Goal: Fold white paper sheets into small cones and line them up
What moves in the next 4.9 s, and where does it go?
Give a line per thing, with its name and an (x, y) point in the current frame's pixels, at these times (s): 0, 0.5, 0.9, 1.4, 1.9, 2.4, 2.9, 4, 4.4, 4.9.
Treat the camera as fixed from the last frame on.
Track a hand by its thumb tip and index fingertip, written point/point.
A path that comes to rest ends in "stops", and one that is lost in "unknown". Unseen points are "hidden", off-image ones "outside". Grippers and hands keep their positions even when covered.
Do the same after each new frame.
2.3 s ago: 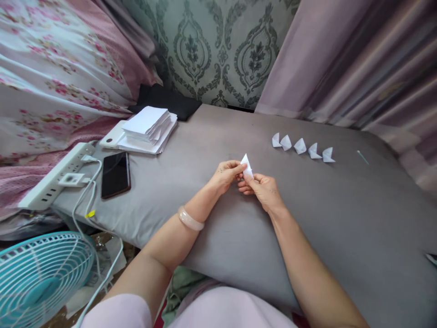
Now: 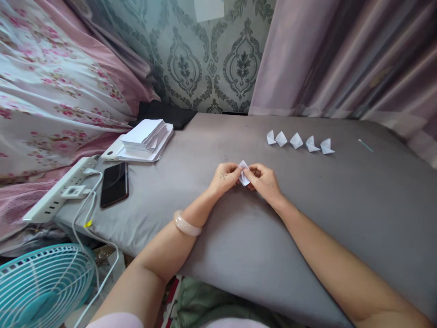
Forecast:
small folded white paper cone: (244, 173) (246, 175) (247, 180) (240, 169) (243, 170) (243, 173) (244, 174) (245, 179) (231, 171) (231, 172)
left hand: (244, 167)/(245, 176) (248, 171)/(248, 178) (246, 167)/(245, 169) (236, 163)/(239, 160) (235, 169)/(239, 164) (235, 173)/(242, 172) (236, 174)/(242, 173) (239, 173)/(233, 180) (226, 165)/(225, 172) (227, 167)/(227, 173)
right hand: (244, 169)/(244, 171) (247, 169)/(245, 169) (245, 169)/(242, 170) (244, 173)/(240, 172) (248, 171)/(246, 172) (252, 174)/(245, 171) (252, 176)/(243, 173) (241, 182)/(242, 189) (235, 183)/(234, 176) (234, 186)/(235, 190)

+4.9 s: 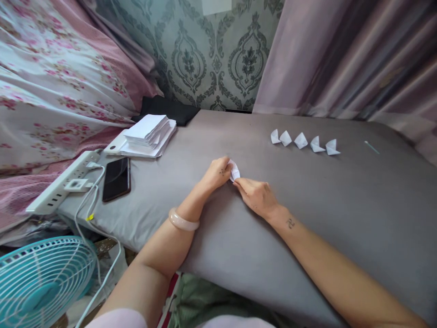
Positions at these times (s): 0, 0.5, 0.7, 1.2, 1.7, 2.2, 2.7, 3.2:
small folded white paper cone: (234, 170) (234, 171) (234, 167) (253, 139) (262, 135) stops
left hand: (230, 165)/(230, 171) (230, 165)/(230, 172) (230, 161)/(232, 165) (225, 150)/(226, 157) (225, 155)/(227, 157) (225, 155)/(228, 158) (225, 157)/(227, 159) (212, 163)/(210, 164)
right hand: (237, 184)/(237, 188) (236, 184)/(236, 188) (238, 178)/(237, 181) (253, 149)/(251, 150) (265, 140)/(262, 142) (266, 141)/(263, 140) (251, 178)/(250, 173) (254, 189)/(248, 184)

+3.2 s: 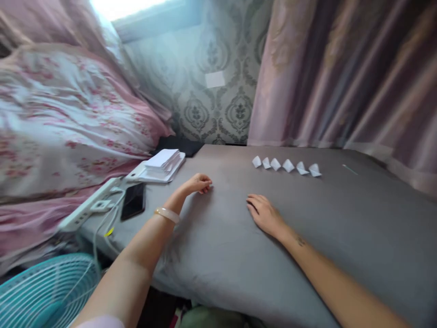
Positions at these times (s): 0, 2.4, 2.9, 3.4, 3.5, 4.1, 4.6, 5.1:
white paper sheet: (162, 158) (162, 158) (162, 158) (163, 154) (163, 153) (160, 151) (212, 143) (239, 199)
right hand: (249, 204)/(244, 201) (247, 204)/(245, 200) (247, 204)/(245, 200) (247, 203)/(245, 200) (247, 203)/(245, 200) (247, 203)/(245, 200) (248, 203)/(246, 199) (255, 201)/(252, 194)

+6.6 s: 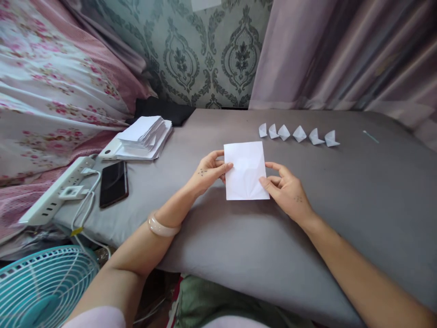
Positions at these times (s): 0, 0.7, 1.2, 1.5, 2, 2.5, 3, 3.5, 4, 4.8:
white paper sheet: (246, 170) (250, 182) (251, 173) (248, 171) (247, 174) (248, 174) (248, 173) (247, 174) (248, 174) (256, 173)
left hand: (235, 165)/(232, 156) (229, 193)/(244, 183) (239, 180)/(231, 187) (237, 177)/(232, 183) (238, 178)/(231, 183) (236, 176)/(231, 183) (236, 176)/(236, 171) (228, 190)/(243, 190) (237, 186)/(236, 186) (244, 171)/(243, 177)
right hand: (260, 178)/(263, 166) (263, 183)/(260, 184) (274, 177)/(266, 180) (262, 176)/(263, 182) (262, 178)/(264, 184) (262, 178)/(265, 185) (261, 178)/(264, 177) (248, 192)/(242, 181) (262, 192)/(261, 186) (263, 173)/(260, 174)

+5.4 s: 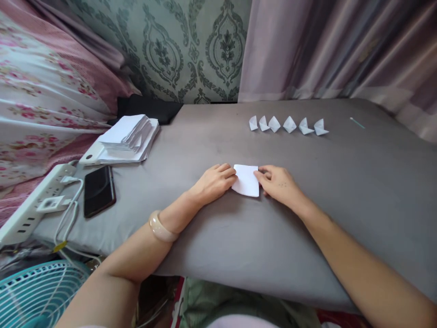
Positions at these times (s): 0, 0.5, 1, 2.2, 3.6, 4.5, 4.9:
white paper sheet: (246, 180) (243, 170) (242, 172) (242, 167) (239, 169) (237, 161) (233, 162)
left hand: (234, 181)/(235, 182) (235, 170)/(228, 155) (229, 173)/(236, 170) (232, 170)/(230, 177) (233, 173)/(231, 169) (231, 173)/(238, 166) (232, 178)/(235, 166)
right hand: (257, 173)/(255, 171) (256, 175)/(254, 160) (260, 176)/(246, 171) (249, 168)/(254, 173) (256, 173)/(247, 171) (250, 168)/(245, 168) (251, 169)/(242, 169)

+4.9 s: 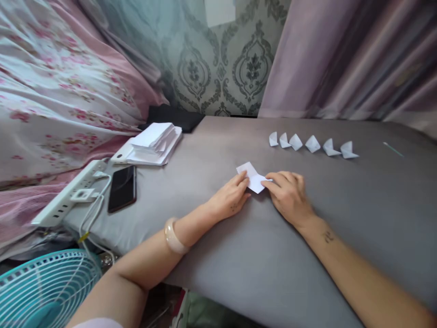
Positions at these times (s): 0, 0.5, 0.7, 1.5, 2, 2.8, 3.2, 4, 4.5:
left hand: (250, 194)/(253, 182) (248, 197)/(246, 195) (247, 197)/(246, 195) (245, 186)/(243, 190) (245, 186)/(242, 190) (244, 185)/(250, 184) (246, 185)/(252, 186) (236, 177)/(236, 172) (238, 200)/(246, 192)
right hand: (271, 187)/(261, 185) (268, 191)/(259, 191) (261, 193)/(258, 192) (259, 183)/(262, 189) (258, 184)/(263, 190) (258, 185)/(266, 190) (266, 187)/(257, 182) (246, 196)/(246, 185) (254, 188)/(249, 187)

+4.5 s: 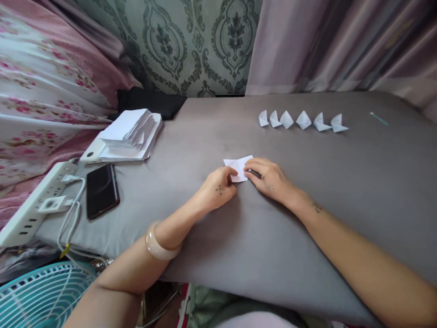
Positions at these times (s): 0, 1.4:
left hand: (231, 187)/(239, 178) (239, 169)/(239, 170)
right hand: (247, 173)/(241, 172) (263, 185)/(246, 183)

